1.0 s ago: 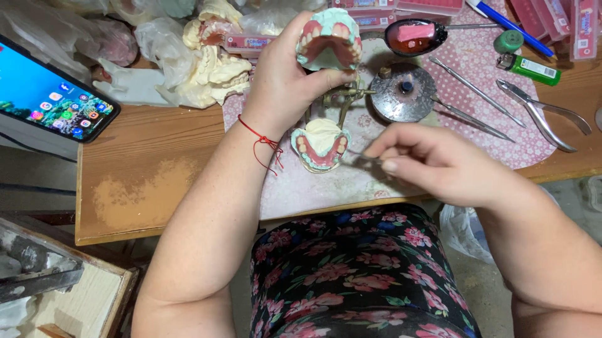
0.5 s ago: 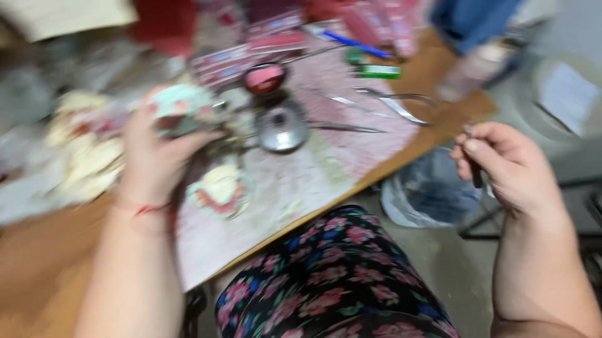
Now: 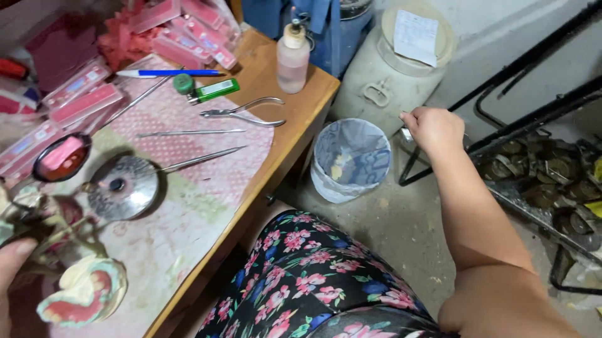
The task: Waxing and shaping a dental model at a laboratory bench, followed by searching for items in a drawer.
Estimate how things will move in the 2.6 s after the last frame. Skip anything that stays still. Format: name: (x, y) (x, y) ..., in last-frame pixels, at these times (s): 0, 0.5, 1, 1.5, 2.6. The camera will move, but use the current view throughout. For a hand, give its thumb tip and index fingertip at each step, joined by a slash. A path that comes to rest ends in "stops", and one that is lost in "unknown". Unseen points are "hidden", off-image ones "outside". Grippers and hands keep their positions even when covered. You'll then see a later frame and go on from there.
articulator with dental models: (14, 221) outside (34, 186) (43, 189) (43, 189)
metal wax knife: (406, 131) (396, 117) (191, 119) (214, 127) (214, 127)
left hand: (76, 209)/(50, 172) (38, 240)/outside (27, 244)/outside outside outside
right hand: (404, 115)/(413, 124) (383, 114)/(391, 113) (189, 121)/(182, 116) (307, 177)/(310, 185) (334, 234)/(336, 218)

